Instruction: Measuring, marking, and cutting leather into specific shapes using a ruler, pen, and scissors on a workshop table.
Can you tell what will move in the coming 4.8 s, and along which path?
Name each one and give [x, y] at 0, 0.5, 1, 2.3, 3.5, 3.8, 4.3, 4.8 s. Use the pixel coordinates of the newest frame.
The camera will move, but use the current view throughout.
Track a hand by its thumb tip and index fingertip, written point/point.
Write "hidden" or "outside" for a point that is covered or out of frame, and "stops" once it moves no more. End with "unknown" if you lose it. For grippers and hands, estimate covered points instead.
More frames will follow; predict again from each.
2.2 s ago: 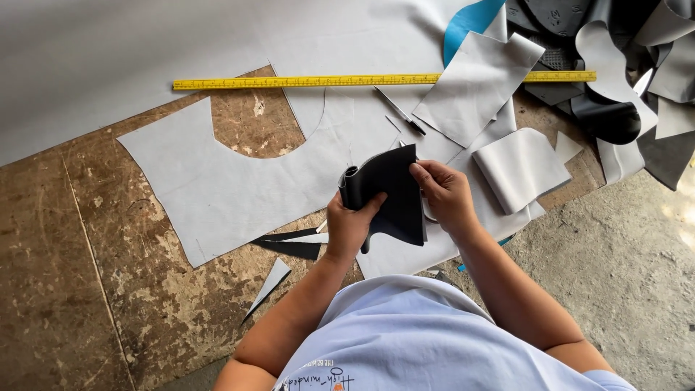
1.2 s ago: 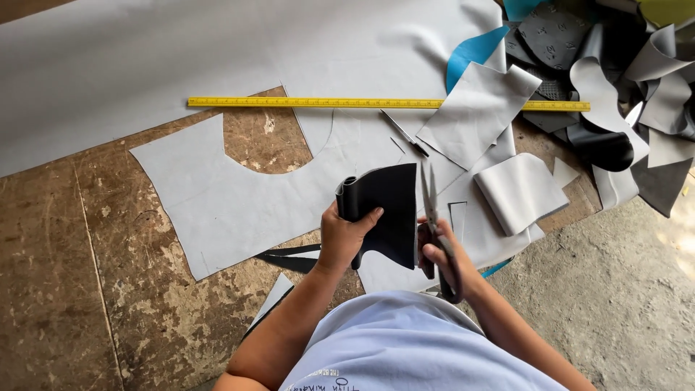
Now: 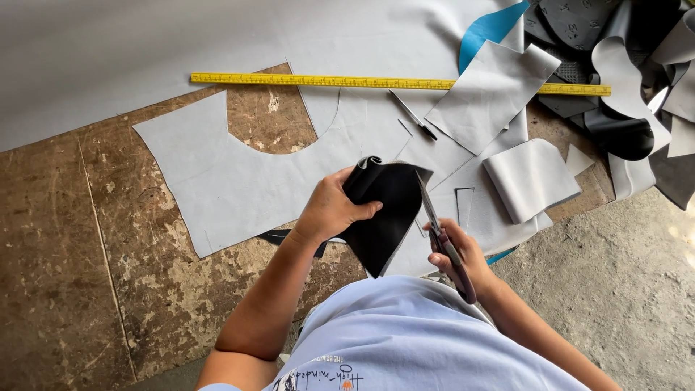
large scissors with dark handles: [441, 237] [439, 228] [458, 216] [496, 186] [536, 136] [553, 148] [490, 57] [359, 178]
folded black leather piece with rounded corner: [386, 213] [379, 222] [410, 223] [496, 172] stops
long grey and black leather offcut with curved cutouts: [252, 187] [252, 187] [252, 187] [263, 167] [387, 179] [396, 184] [362, 136] [356, 134]
left hand: [384, 212]/[374, 184] [378, 221]/[372, 186] [415, 223]/[401, 186] [244, 172]/[244, 172] [354, 268]/[343, 231] [341, 248]/[346, 238] [267, 194]/[256, 185] [282, 228]/[272, 221]
right hand: [428, 257]/[427, 231] [422, 254]/[426, 219] [431, 233]/[440, 201] [482, 197]/[505, 180] [531, 119]/[545, 106] [544, 126]/[563, 114] [469, 52]/[488, 48] [352, 192]/[360, 170]

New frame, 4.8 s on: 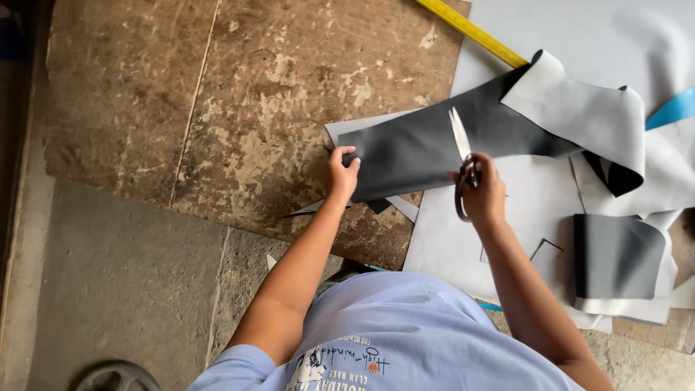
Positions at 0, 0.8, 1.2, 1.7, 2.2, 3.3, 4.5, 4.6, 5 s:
large scissors with dark handles: [467, 165] [502, 146] [502, 90] [407, 177] [463, 150] [481, 106] [379, 204] [378, 201] [392, 184]
long grey and black leather offcut with curved cutouts: [500, 122] [495, 128] [459, 126] [472, 124] [473, 115] [482, 140] [474, 146] stops
left hand: [357, 161]/[353, 150] [395, 227]/[403, 228] [354, 165]/[341, 151] [360, 142]/[350, 132] [356, 141]/[350, 121] [373, 147]/[368, 131] [351, 208]/[347, 197] [336, 206]/[330, 189] [346, 195]/[342, 194]
right hand: [450, 174]/[473, 159] [471, 145]/[492, 146] [473, 92]/[496, 87] [401, 181]/[413, 167] [453, 152]/[468, 142] [483, 115]/[477, 93] [381, 209]/[377, 192] [381, 205]/[379, 188] [391, 189]/[394, 172]

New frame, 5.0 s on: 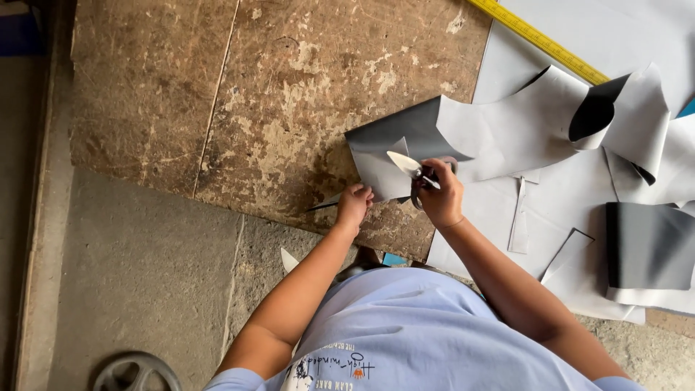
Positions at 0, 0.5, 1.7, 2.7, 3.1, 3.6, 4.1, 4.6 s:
large scissors with dark handles: [419, 174] [402, 182] [447, 225] [425, 189] [413, 168] [502, 166] [563, 207] [520, 252]
long grey and black leather offcut with curved cutouts: [505, 133] [507, 136] [507, 144] [507, 137] [506, 137] [532, 122] stops
rectangular grey and black leather strip: hidden hidden hidden hidden hidden [443, 178] [491, 178] [472, 188]
left hand: [369, 186]/[364, 186] [361, 166]/[356, 170] [390, 192]/[387, 169] [385, 199]/[383, 177] [382, 203]/[381, 181] [413, 205]/[434, 194] [455, 162]/[446, 144] [446, 164]/[438, 162]
right hand: [417, 180]/[423, 162] [406, 193]/[407, 170] [435, 216]/[435, 229] [413, 177]/[416, 195] [400, 160]/[404, 175] [462, 170]/[471, 157] [537, 189]/[560, 192] [505, 251]/[508, 246]

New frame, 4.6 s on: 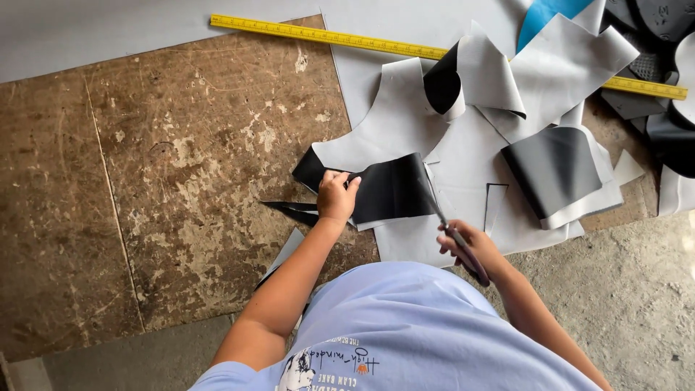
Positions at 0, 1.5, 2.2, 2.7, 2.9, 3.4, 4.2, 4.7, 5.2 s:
large scissors with dark handles: [451, 230] [440, 261] [429, 245] [415, 222] [416, 219] [504, 194] [472, 258] [462, 238] [454, 235]
rectangular grey and black leather strip: [391, 189] [443, 174] [435, 175] [427, 181] [444, 178] [442, 178] [450, 180] [439, 184] [437, 189]
grey leather square: hidden hidden hidden hidden [373, 200] [470, 179] [550, 158] stops
left hand: [359, 179]/[351, 180] [395, 180]/[379, 181] [379, 215]/[370, 199] [379, 228]/[371, 216] [381, 230]/[375, 219] [418, 210]/[397, 185] [425, 197]/[411, 190] [410, 209]/[400, 197] [406, 215]/[399, 203]
right hand: [437, 236]/[441, 228] [427, 260]/[427, 270] [420, 231]/[415, 249] [405, 211]/[404, 229] [403, 210]/[407, 226] [485, 184]/[498, 178] [460, 251]/[453, 264] [455, 225]/[447, 247] [447, 220]/[441, 239]

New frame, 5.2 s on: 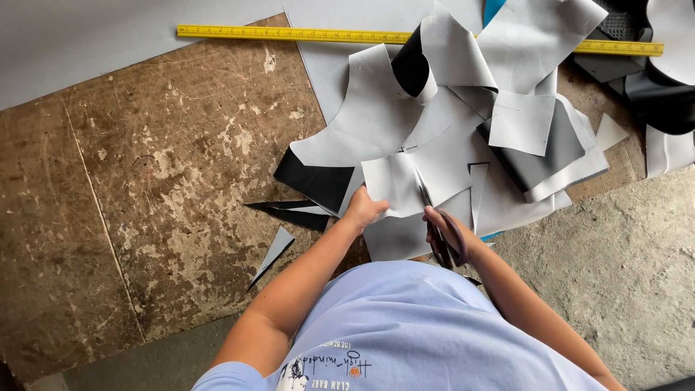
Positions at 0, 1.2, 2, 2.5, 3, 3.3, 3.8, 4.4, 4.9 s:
large scissors with dark handles: [435, 220] [416, 200] [428, 160] [584, 104] [481, 206] [417, 211] [385, 199] [383, 198] [376, 189]
long grey and black leather offcut with curved cutouts: [375, 109] [375, 109] [373, 108] [377, 109] [366, 120] [365, 124] [355, 122] [359, 123] [364, 123]
rectangular grey and black leather strip: [418, 177] [400, 177] [414, 177] [537, 109] [537, 102] stops
left hand: [389, 205]/[382, 194] [378, 217]/[368, 208] [340, 190]/[319, 167] [351, 192]/[327, 163] [229, 117]/[201, 107] [290, 166]/[269, 160] [331, 183]/[341, 196] [341, 195]/[330, 192] [343, 201]/[335, 196]
right hand: [426, 207]/[425, 226] [398, 186]/[403, 201] [429, 174]/[438, 159] [555, 112]/[588, 100] [456, 184]/[462, 184] [400, 204]/[404, 216] [372, 185]/[372, 203] [363, 194]/[376, 202] [350, 183]/[367, 194]

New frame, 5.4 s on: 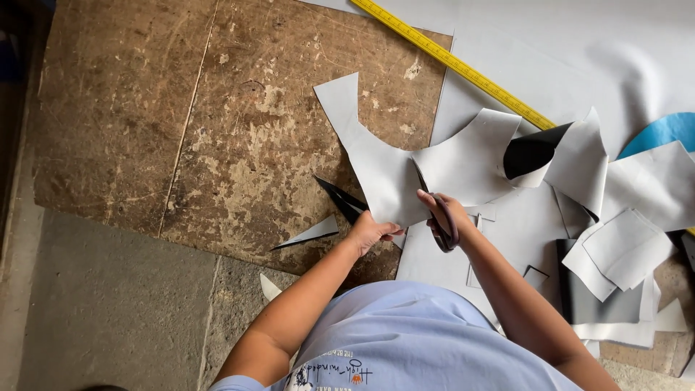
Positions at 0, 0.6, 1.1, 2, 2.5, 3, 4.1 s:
large scissors with dark handles: [434, 209] [438, 239] [426, 244] [387, 243] [364, 232] [366, 221] [573, 307]
long grey and black leather offcut with curved cutouts: [467, 161] [504, 159] stops
grey leather piece with square end: hidden [318, 144] [301, 108] [334, 195] [319, 205] [325, 217] [642, 251]
left hand: [400, 231]/[397, 221] [303, 178]/[301, 182] [299, 139]/[293, 138] [334, 223]/[323, 215] [324, 234]/[315, 223] [330, 250]/[323, 237] [460, 197]/[427, 187]
right hand: [418, 189]/[424, 208] [419, 233]/[424, 244] [407, 239]/[411, 248] [371, 233]/[374, 246] [347, 221]/[352, 233] [351, 214]/[361, 214] [556, 285]/[556, 277]

